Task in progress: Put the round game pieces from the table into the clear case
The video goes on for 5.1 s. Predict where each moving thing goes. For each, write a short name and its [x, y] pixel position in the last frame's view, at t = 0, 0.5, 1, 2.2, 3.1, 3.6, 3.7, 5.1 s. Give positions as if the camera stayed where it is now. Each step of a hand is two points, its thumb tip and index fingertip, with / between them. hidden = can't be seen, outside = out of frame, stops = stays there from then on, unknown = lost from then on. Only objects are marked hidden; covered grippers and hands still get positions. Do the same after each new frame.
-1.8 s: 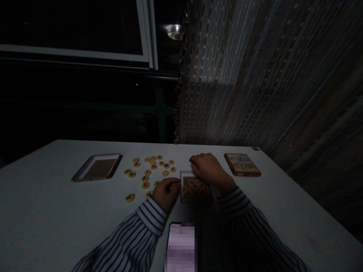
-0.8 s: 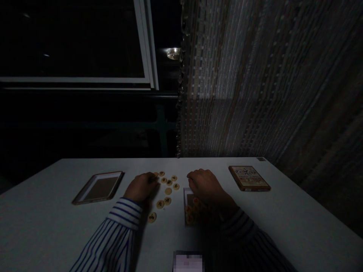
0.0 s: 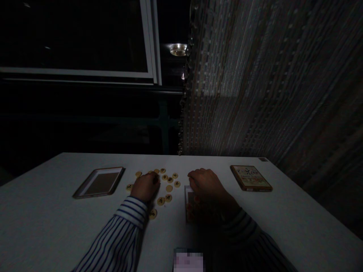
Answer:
round wooden game piece with red character: hidden [159, 173] [162, 171] [186, 193] [185, 196] [187, 195] [188, 195] [188, 190]
left hand: [158, 181]/[158, 180] [160, 176]/[160, 172] [164, 172]/[165, 169] [187, 194]/[187, 186] [188, 199]/[185, 193] [188, 195]/[188, 193] [188, 195]/[187, 194] [184, 192]/[183, 190]
right hand: [192, 179]/[189, 177] [192, 179]/[189, 177] [192, 178]/[189, 176] [197, 173]/[195, 171] [190, 195]/[186, 193] [191, 194]/[187, 193] [191, 193]/[186, 193] [189, 195]/[186, 188]

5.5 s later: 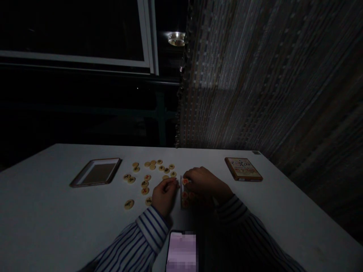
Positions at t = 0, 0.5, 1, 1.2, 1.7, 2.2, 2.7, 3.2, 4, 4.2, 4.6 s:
left hand: [178, 181]/[177, 180] [178, 182]/[177, 181] [178, 183]/[178, 182] [178, 183]/[178, 182] [178, 183]/[178, 182] [178, 183]/[178, 182] [177, 182]/[176, 180] [160, 173]/[160, 171] [134, 169]/[136, 166] stops
right hand: [187, 183]/[186, 181] [187, 185]/[187, 184] [187, 186]/[186, 185] [187, 187]/[185, 186] [189, 188]/[186, 187] [189, 188]/[186, 187] [190, 169]/[190, 170] [187, 171]/[188, 173] [154, 162]/[156, 161] [150, 165]/[153, 163] [150, 168]/[153, 166]

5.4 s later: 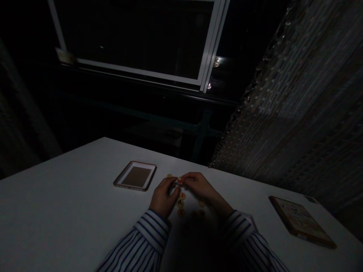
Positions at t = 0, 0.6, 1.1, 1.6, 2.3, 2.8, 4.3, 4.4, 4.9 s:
round wooden game piece with red character: [180, 181] [179, 182] [178, 182] [177, 183] [187, 191] [194, 200] [220, 215] [221, 214] [221, 211]
left hand: [178, 187]/[178, 179] [180, 186]/[181, 179] [179, 187]/[179, 180] [179, 187]/[178, 179] [193, 198]/[189, 189] [203, 206]/[196, 197] [227, 216]/[222, 210] [227, 215]/[223, 208] [225, 214]/[220, 208]
right hand: [180, 180]/[179, 181] [182, 180]/[178, 183] [184, 178]/[180, 181] [192, 177]/[188, 179] [211, 188]/[206, 187] [224, 192]/[217, 188] [238, 212]/[227, 209] [237, 213]/[226, 210] [231, 218]/[224, 211]

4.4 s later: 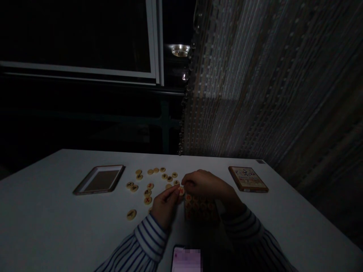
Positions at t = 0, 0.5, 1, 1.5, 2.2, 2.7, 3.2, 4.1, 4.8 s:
round wooden game piece with red character: [181, 191] [180, 189] [179, 187] [179, 186] [190, 186] [190, 188] stops
left hand: [181, 190]/[182, 185] [180, 190]/[179, 186] [178, 189]/[177, 186] [178, 188]/[177, 185] [182, 197]/[183, 194] [181, 199]/[183, 194] [181, 200]/[183, 196] stops
right hand: [188, 186]/[182, 186] [182, 191]/[181, 187] [180, 192]/[179, 186] [181, 190]/[180, 186] [193, 188]/[193, 186] stops

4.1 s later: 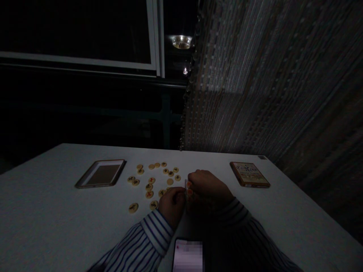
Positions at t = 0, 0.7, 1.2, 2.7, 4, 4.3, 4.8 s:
left hand: [181, 194]/[185, 191] [181, 194]/[185, 192] [182, 194]/[185, 192] [182, 194]/[186, 192] [181, 193]/[183, 190] [168, 181]/[168, 177] [148, 185]/[147, 182]
right hand: [192, 183]/[193, 182] [193, 183]/[193, 182] [193, 182]/[193, 183] [193, 182]/[193, 183] [197, 164]/[195, 164] [195, 163]/[191, 161] [181, 171]/[177, 168]

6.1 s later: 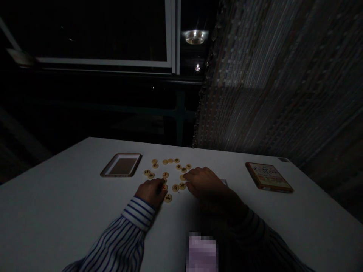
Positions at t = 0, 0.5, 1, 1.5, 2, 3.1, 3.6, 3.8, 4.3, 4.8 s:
round wooden game piece with red character: [164, 187] [165, 187] [164, 187] [164, 185] [163, 182] [164, 181] [166, 181] [166, 182] [175, 189] [185, 199]
left hand: [165, 189]/[165, 182] [165, 189]/[164, 182] [164, 189]/[165, 182] [164, 187]/[164, 180] [165, 183]/[165, 178] [167, 183]/[167, 176] [169, 183]/[168, 176] [169, 183]/[168, 177] [177, 191]/[177, 185] [186, 202]/[188, 196]
right hand: [189, 183]/[185, 180] [189, 183]/[186, 180] [189, 183]/[185, 180] [189, 183]/[185, 180] [190, 183]/[186, 180] [190, 183]/[186, 180] [191, 183]/[186, 179] [192, 181]/[187, 178] [202, 177]/[196, 170] [213, 176]/[206, 170]

